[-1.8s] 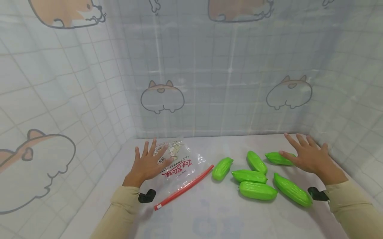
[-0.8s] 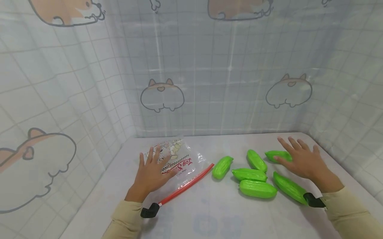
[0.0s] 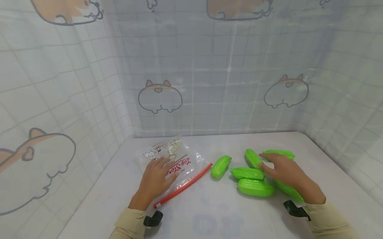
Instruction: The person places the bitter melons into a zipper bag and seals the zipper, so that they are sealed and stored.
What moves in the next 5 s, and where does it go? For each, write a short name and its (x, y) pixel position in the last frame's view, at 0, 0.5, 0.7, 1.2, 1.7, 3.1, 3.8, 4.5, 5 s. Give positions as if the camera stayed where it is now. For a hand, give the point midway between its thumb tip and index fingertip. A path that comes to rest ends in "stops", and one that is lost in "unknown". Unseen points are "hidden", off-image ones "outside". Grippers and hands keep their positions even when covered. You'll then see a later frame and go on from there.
clear zipper bag with red seal: (176, 168) (176, 168) (176, 168) (176, 168) (176, 167) (178, 167) (180, 166) (182, 164) (183, 163)
left hand: (168, 170) (170, 173) (170, 176) (172, 183) (173, 188) (177, 186) (174, 186) (167, 185) (167, 178)
right hand: (253, 162) (237, 168) (232, 170) (220, 176) (209, 182) (190, 190) stops

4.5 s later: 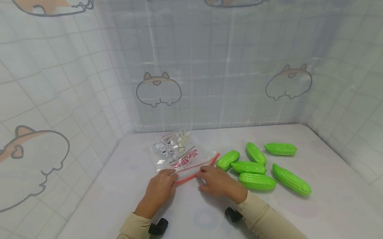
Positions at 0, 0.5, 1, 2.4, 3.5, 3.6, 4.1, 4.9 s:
left hand: (168, 181) (167, 174) (168, 171) (165, 175) (164, 175) (164, 174) (165, 174) (167, 175)
right hand: (190, 183) (190, 183) (188, 183) (188, 173) (188, 170) (188, 171) (189, 177) (207, 171)

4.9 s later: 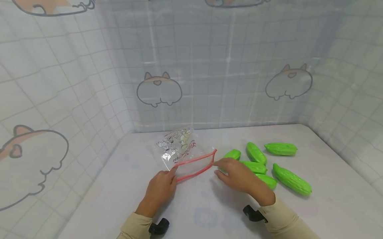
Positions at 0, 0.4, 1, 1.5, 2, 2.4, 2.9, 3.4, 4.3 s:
green bitter melon: (292, 180) (292, 180) (292, 180) (292, 180) (292, 180) (287, 181) (287, 179) (286, 179) (281, 169)
right hand: (207, 171) (226, 166) (248, 161) (263, 161) (270, 167) (272, 172) (274, 172) (276, 172) (274, 162)

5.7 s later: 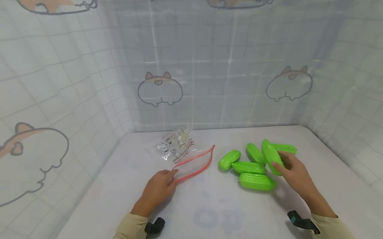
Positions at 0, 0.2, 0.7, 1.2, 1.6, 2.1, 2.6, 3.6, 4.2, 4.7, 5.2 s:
green bitter melon: (272, 157) (270, 158) (266, 157) (260, 158) (252, 159) (245, 158) (231, 159) (211, 173) (207, 170) (203, 168) (201, 166)
right hand: (269, 158) (267, 157) (261, 158) (256, 159) (249, 161) (241, 160) (227, 162) (208, 175) (201, 173) (197, 172) (194, 171)

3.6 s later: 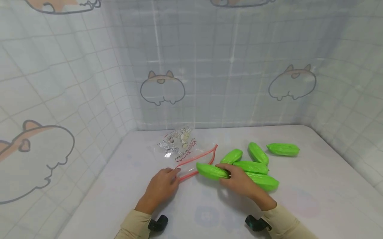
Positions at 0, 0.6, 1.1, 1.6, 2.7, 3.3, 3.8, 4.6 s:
green bitter melon: (213, 171) (209, 169) (205, 167) (203, 165) (202, 166) (200, 163) (197, 160) (196, 157)
right hand: (210, 174) (203, 171) (199, 171) (196, 170) (200, 180) (197, 180) (192, 178) (189, 175)

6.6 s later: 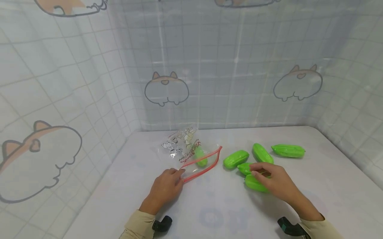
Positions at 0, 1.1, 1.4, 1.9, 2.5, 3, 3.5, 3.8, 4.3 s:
green bitter melon: (259, 185) (259, 185) (259, 185) (264, 184) (264, 186) (262, 186) (258, 185) (257, 181) (254, 178)
right hand: (244, 172) (261, 171) (262, 174) (264, 178) (263, 184) (259, 183) (253, 185) (252, 182) (248, 178)

